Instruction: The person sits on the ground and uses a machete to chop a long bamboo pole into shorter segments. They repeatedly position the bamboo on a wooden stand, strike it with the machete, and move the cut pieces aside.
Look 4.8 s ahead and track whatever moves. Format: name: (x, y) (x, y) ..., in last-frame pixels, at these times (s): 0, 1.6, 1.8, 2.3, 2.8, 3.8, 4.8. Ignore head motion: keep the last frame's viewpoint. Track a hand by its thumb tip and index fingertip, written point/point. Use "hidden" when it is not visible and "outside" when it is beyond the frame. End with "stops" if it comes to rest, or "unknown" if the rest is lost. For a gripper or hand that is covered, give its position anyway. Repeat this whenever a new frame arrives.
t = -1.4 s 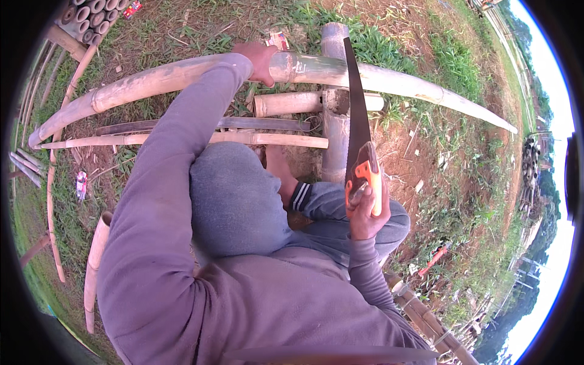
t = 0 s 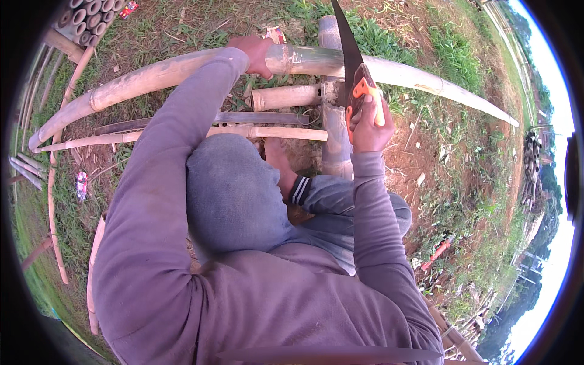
hand saw with orange handle: (356, 68) (356, 70) (363, 133) (364, 141) (362, 117) (356, 91) (351, 76)
right hand: (365, 98)/(368, 91) (366, 105)/(372, 97) (375, 178)/(385, 163) (375, 185)/(385, 168) (374, 162)/(382, 147) (369, 132)/(375, 123) (358, 115)/(367, 107)

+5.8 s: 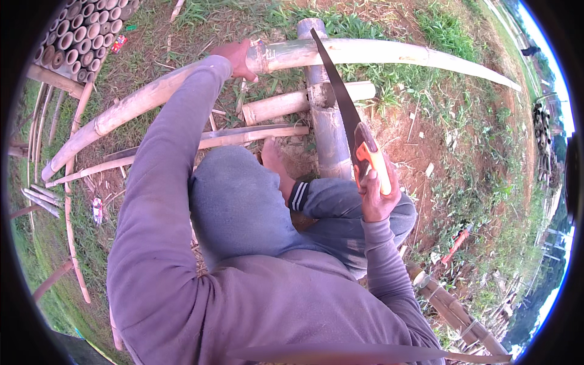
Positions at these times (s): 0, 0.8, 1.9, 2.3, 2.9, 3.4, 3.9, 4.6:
hand saw with orange handle: (352, 121) (348, 114) (353, 129) (340, 79) (348, 110) (344, 100) (339, 83) (355, 122)
long thick bamboo pole: (272, 57) (279, 67) (277, 70) (279, 68) (277, 70) (278, 68) (279, 71) (284, 74)
left hand: (253, 77)/(246, 47) (271, 88)/(265, 57) (269, 89)/(262, 63) (272, 89)/(264, 63) (271, 85)/(262, 61) (269, 87)/(265, 58) (273, 90)/(266, 64) (273, 90)/(267, 63)
right hand: (370, 172)/(376, 155) (369, 166)/(376, 150) (373, 175)/(376, 160) (362, 119)/(364, 110) (369, 149)/(373, 135) (363, 139)/(365, 129) (358, 119)/(363, 109) (374, 160)/(379, 146)

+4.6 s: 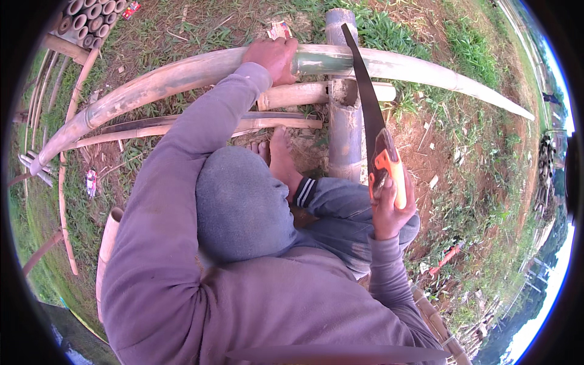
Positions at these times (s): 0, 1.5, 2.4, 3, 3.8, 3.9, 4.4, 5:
hand saw with orange handle: (374, 123) (377, 138) (373, 133) (339, 67) (352, 122) (357, 139) (355, 137) (350, 111)
long thick bamboo pole: (302, 59) (298, 57) (297, 56) (280, 52) (276, 52) stops
left hand: (288, 74)/(285, 45) (285, 73)/(281, 47) (285, 77)/(281, 48) (266, 68)/(262, 37) (264, 73)/(260, 47) (266, 73)/(262, 46) (266, 75)/(263, 43) (268, 75)/(265, 42)
right hand: (389, 166)/(395, 151) (393, 174)/(398, 156) (388, 175)/(392, 158) (348, 103)/(355, 91) (367, 166)/(368, 165) (368, 179)/(369, 176) (364, 181)/(367, 178) (359, 149)/(363, 147)

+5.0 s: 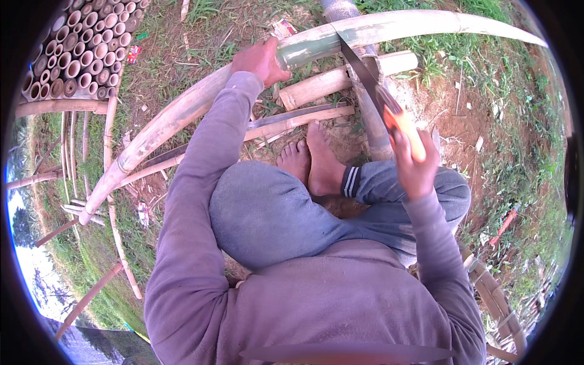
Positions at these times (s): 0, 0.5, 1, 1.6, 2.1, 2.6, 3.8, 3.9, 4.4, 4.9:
hand saw with orange handle: (376, 91) (378, 104) (382, 119) (370, 93) (371, 99) (375, 111) (350, 49) (355, 71) (360, 89) (369, 111)
right hand: (395, 129)/(398, 126) (390, 135)/(393, 133) (392, 151)/(397, 150) (380, 124)/(385, 122) (383, 130)/(388, 128) (384, 142)/(389, 138) (354, 69)/(364, 71) (361, 99)/(370, 99) (363, 115)/(372, 115) (370, 140)/(379, 134)

